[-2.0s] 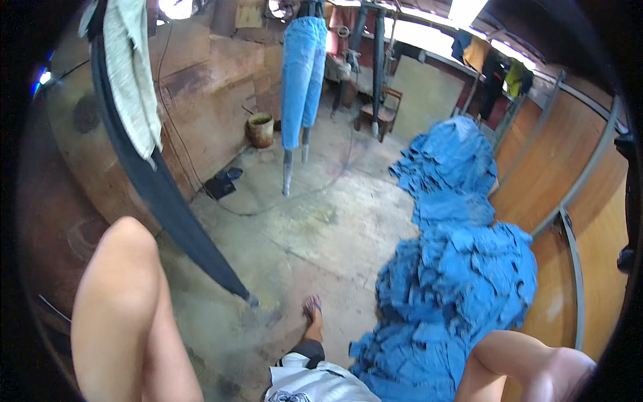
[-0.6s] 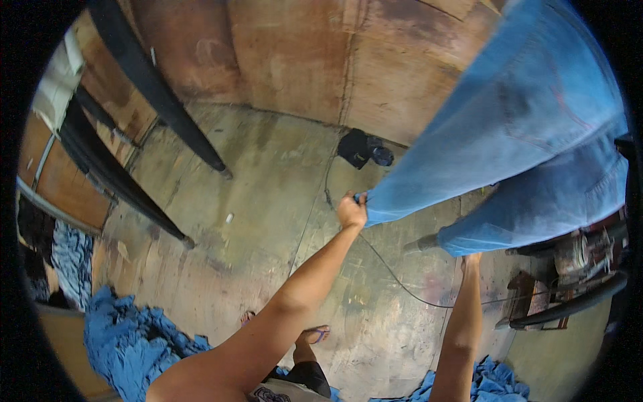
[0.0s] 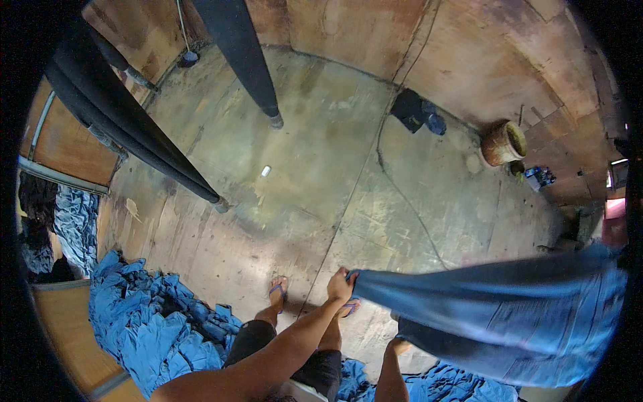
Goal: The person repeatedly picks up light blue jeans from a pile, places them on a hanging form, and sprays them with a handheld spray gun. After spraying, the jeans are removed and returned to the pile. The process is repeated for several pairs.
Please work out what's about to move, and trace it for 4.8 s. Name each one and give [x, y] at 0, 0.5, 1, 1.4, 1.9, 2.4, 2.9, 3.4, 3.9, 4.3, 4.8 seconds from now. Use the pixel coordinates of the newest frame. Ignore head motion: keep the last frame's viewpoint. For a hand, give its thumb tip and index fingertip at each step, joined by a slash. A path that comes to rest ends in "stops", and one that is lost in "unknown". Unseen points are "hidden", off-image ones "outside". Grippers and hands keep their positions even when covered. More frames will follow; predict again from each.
light blue jeans: [502, 317] [323, 258] [274, 295] [333, 366] outside outside stops
light blue jeans: hidden hidden hidden hidden outside outside outside outside outside outside [373, 367]
left hand: [358, 272]/[349, 273] [256, 293]/[248, 290] [202, 288]/[192, 275] [296, 310]/[294, 302] outside/[440, 399] [359, 268]/[356, 257] [395, 397]/[403, 394] outside outside outside/[455, 398] [367, 371]/[362, 362]
right hand: [409, 330]/[413, 332] [305, 320]/[309, 319] [283, 326]/[288, 325] [348, 375]/[340, 371] outside [247, 391]/[246, 388] outside outside outside outside [379, 384]/[382, 377]

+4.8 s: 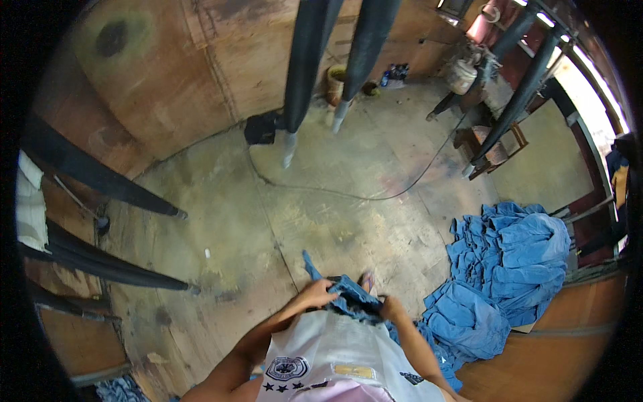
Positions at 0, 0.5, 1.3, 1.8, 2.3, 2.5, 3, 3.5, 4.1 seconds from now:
light blue jeans: [347, 294] [356, 243] [388, 259] [374, 243] [364, 229] [365, 224] [314, 228] [288, 251] [330, 249]
black inflatable leg form: [337, 45] [337, 45] [337, 45] [337, 45] [337, 45] [337, 45] [337, 45] [294, 92] [389, 65]
left hand: [337, 297]/[332, 296] [319, 265]/[317, 254] [384, 274]/[375, 279] [357, 262]/[350, 266] [326, 251]/[326, 257] [344, 224]/[340, 231] [279, 264]/[279, 272] [264, 275]/[269, 279] [338, 261]/[345, 266]
right hand: [381, 306]/[379, 301] [396, 243]/[389, 233] [398, 244]/[397, 242] [395, 220]/[392, 211] [373, 232]/[374, 230] [377, 209]/[379, 213] [313, 210]/[311, 210] [302, 225]/[303, 225] [351, 212]/[350, 203]

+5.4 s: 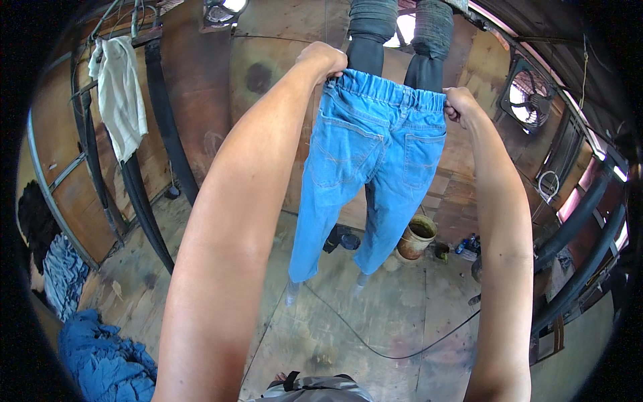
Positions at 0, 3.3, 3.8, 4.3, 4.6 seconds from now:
light blue jeans: [374, 161] [381, 129] [362, 149] [373, 162] [359, 173]
black inflatable leg form: [382, 141] [382, 124] [366, 137] [368, 149] [363, 166]
right hand: [444, 88]/[443, 95] [391, 47]/[401, 67] [430, 62]/[431, 78] [482, 134]/[478, 122] [446, 191]/[460, 174]

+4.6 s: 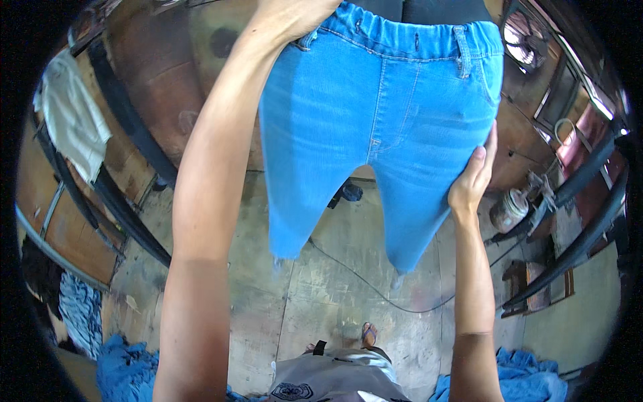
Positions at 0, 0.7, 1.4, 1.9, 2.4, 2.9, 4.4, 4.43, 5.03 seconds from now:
light blue jeans: [377, 131] [370, 127] [357, 126] [370, 136] [374, 138] [378, 139] [377, 146] [377, 146] [359, 136]
black inflatable leg form: [380, 121] [371, 118] [355, 115] [370, 125] [376, 127] [380, 128] [377, 141] [377, 141] [361, 130]
spray gun with canister: [522, 206] [521, 203] [524, 215] [490, 279] [447, 271] [430, 278] [390, 300] [389, 300] [414, 286]
left hand: outside outside outside outside outside outside [400, 337]/[401, 340] [400, 338]/[400, 340] outside
right hand: [482, 145]/[492, 123] [538, 206]/[543, 204] [549, 196]/[539, 205] [505, 255]/[497, 253] [468, 270]/[472, 247] [440, 254]/[442, 243] [393, 299]/[400, 278] [392, 299]/[398, 278] [442, 328]/[445, 261]

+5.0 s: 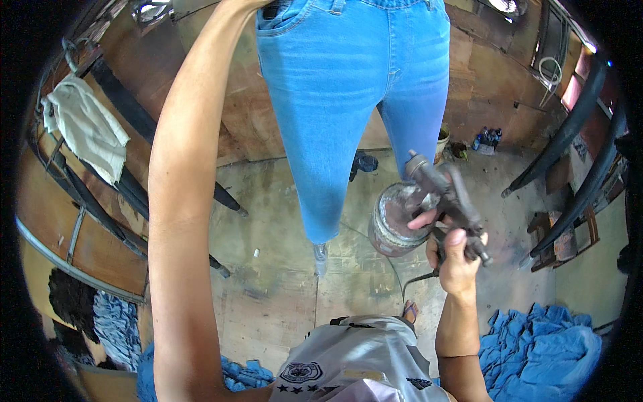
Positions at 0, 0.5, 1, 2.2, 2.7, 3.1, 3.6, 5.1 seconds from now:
light blue jeans: [357, 95] [373, 93] [380, 98] [357, 104] [383, 80] [379, 74] [375, 79] [368, 86]
black inflatable leg form: [357, 90] [373, 89] [381, 93] [357, 93] [383, 70] [378, 64] [374, 68] [369, 76]
spray gun with canister: [424, 206] [396, 255] [404, 247] [464, 225] [484, 193] [519, 169] [466, 196] [471, 168]
right hand: [453, 231]/[447, 177] [386, 234]/[395, 220] [401, 234]/[412, 213] [475, 216]/[480, 187] [497, 181]/[495, 156] [544, 174]/[537, 170] [477, 184]/[480, 153] [498, 180]/[497, 139]

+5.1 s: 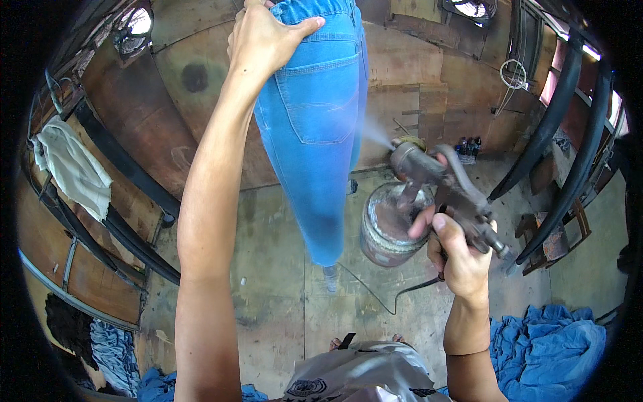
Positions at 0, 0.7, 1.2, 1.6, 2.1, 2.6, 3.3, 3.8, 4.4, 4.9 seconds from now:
light blue jeans: [316, 126] [304, 114] [322, 111] [325, 105] [325, 105] [325, 105] [325, 105] [325, 105] [313, 94] [328, 90]
black inflatable leg form: [316, 116] [305, 103] [320, 95] [319, 89] [319, 89] [319, 89] [319, 89] [319, 89] [310, 81] [324, 73]
spray gun with canister: [420, 201] [408, 183] [383, 277] [424, 279] [494, 225] [491, 158] [486, 153] [500, 151] stops
left hand: [310, 26]/[265, 15] [254, 39]/[229, 27] [236, 47]/[223, 32] unknown
right hand: [438, 219]/[440, 173] [432, 184]/[417, 172] [385, 269]/[378, 249] [427, 272]/[426, 250] [498, 220]/[495, 191] [500, 143]/[493, 144] [491, 145]/[491, 142] [429, 247]/[436, 238] [400, 186]/[392, 192] [389, 196]/[385, 204]

